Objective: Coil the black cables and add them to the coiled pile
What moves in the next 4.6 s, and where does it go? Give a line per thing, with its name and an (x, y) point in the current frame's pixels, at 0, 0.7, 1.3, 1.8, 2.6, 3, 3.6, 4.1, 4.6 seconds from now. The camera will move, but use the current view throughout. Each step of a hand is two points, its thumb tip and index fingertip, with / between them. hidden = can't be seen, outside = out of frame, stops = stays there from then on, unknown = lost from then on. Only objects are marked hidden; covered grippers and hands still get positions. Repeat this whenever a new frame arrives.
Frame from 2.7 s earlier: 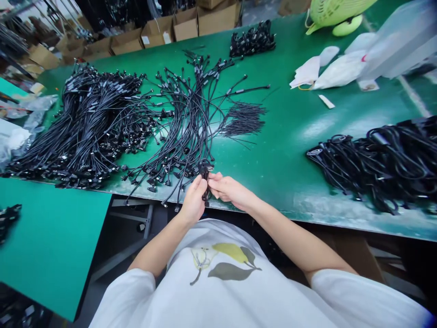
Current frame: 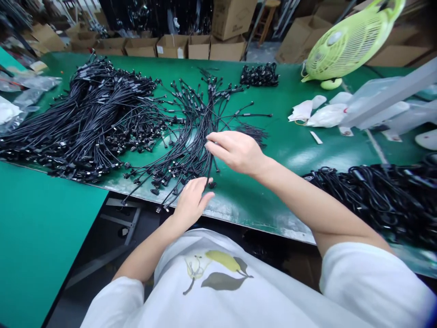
black cable: (210, 146) (223, 30) (196, 187) (202, 154) (215, 197) (211, 193) (219, 207) (225, 210) (202, 186)
left hand: (214, 194)/(215, 184) (166, 194)/(170, 197) (184, 190)/(192, 182) (128, 170)/(143, 167) (199, 180)/(207, 196) (203, 194)/(207, 206) (216, 195)/(223, 210) (228, 203)/(230, 211) (194, 169)/(200, 177)
right hand: (214, 148)/(204, 147) outside/(219, 14) (205, 190)/(209, 190) (235, 162)/(227, 160) (211, 170)/(212, 182) (218, 173)/(207, 173) (215, 172)/(212, 182) (223, 168)/(216, 175) (200, 198)/(203, 175)

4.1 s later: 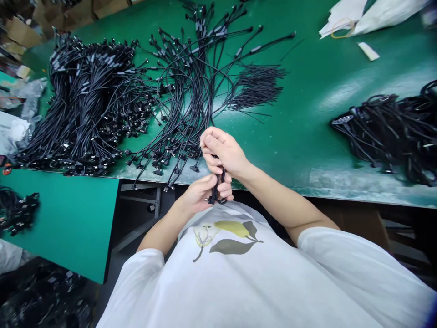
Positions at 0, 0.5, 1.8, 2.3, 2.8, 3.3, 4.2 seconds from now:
black cable: (218, 182) (196, 160) (221, 185) (224, 170) (220, 141) (222, 147) (213, 156)
black twist tie: hidden hidden hidden hidden (273, 113) (221, 157) hidden
left hand: (222, 174)/(228, 181) (184, 144)/(192, 151) (225, 182)/(218, 192) (226, 170)/(226, 179) (222, 143)/(223, 154) (218, 152)/(223, 143) (217, 161)/(221, 157)
right hand: (204, 136)/(204, 145) (196, 173)/(196, 148) (229, 180)/(232, 183) (229, 173)/(230, 174) (271, 112)/(275, 115) (226, 157)/(224, 160) (217, 157)/(221, 163)

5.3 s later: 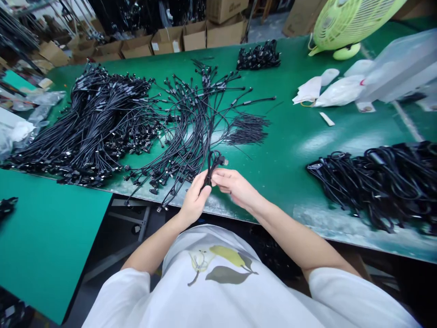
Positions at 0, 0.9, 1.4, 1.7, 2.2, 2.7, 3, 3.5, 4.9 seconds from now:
black cable: (210, 171) (221, 170) (216, 177) (215, 181) (214, 185) (216, 188) (216, 183) (230, 195) hidden
left hand: (214, 187)/(213, 174) (218, 175)/(220, 185) (216, 175)/(222, 181) (216, 179)/(226, 188) (217, 178)/(218, 194) (218, 180)/(221, 187) (220, 182)/(220, 189) (231, 190)/(231, 203) (171, 176)/(178, 163)
right hand: (209, 177)/(215, 186) (218, 167)/(215, 156) (225, 168)/(222, 160) (228, 171)/(221, 163) (223, 175)/(211, 167) (218, 173)/(213, 174) (221, 172)/(208, 172) (230, 169)/(227, 171) unknown

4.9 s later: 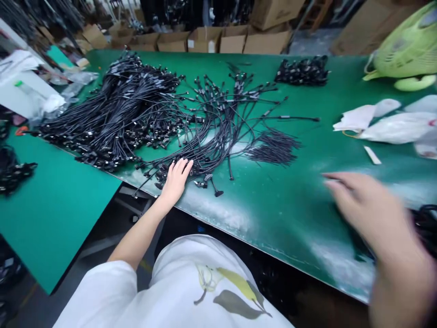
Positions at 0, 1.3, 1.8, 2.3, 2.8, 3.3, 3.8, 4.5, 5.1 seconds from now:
black cable: hidden (185, 122) (170, 155) (177, 185) (202, 160) (214, 155) (194, 194) (210, 205) (213, 215)
left hand: (182, 178)/(192, 165) (175, 149)/(165, 128) (120, 214)/(138, 222) (157, 194)/(166, 182) (128, 163)/(142, 159) (140, 161)/(151, 162) (195, 198)/(199, 203) (192, 187)/(194, 205) (214, 219)/(220, 217)

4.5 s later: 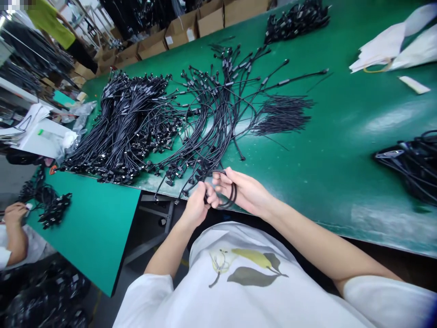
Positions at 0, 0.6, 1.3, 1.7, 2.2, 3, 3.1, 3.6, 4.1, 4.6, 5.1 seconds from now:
black cable: (224, 191) (231, 201) (233, 203) (240, 197) (246, 199) (246, 172) (245, 175) (228, 181) (239, 183) (232, 172) (224, 191)
black twist tie: hidden hidden hidden hidden hidden (258, 178) (246, 184) hidden hidden hidden (224, 187)
left hand: (201, 179)/(209, 195) (232, 204)/(239, 201) (233, 190)/(238, 206) (240, 196)/(240, 205) (249, 197)/(246, 209) (247, 176)/(247, 175) (246, 177)/(248, 175) (232, 190)/(240, 184) (237, 194)/(239, 181) (234, 178)/(239, 170) (213, 169)/(236, 183)
right hand: (223, 166)/(220, 178) (220, 173)/(225, 172) (224, 162)/(225, 169) (237, 164)/(234, 168) (252, 200)/(253, 201) (258, 176)/(261, 179) (250, 184)/(250, 185) (238, 195)/(230, 194) (243, 197)/(244, 194) (236, 179)/(237, 182) (230, 185)/(233, 190)

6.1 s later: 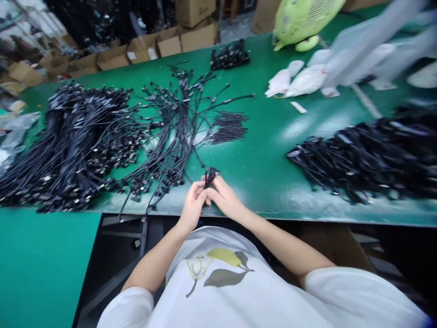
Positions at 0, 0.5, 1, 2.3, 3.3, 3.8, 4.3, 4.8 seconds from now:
black cable: (227, 101) (227, 101) (227, 101) (137, 136) (177, 184) (183, 150) (176, 181) (184, 201)
left hand: (207, 187)/(206, 183) (167, 188)/(165, 178) (157, 184)/(158, 182) (60, 223)/(71, 229) (151, 206)/(163, 207) (100, 197)/(112, 191) (162, 200)/(168, 201) (158, 191)/(171, 203)
right hand: (206, 187)/(203, 182) outside unknown

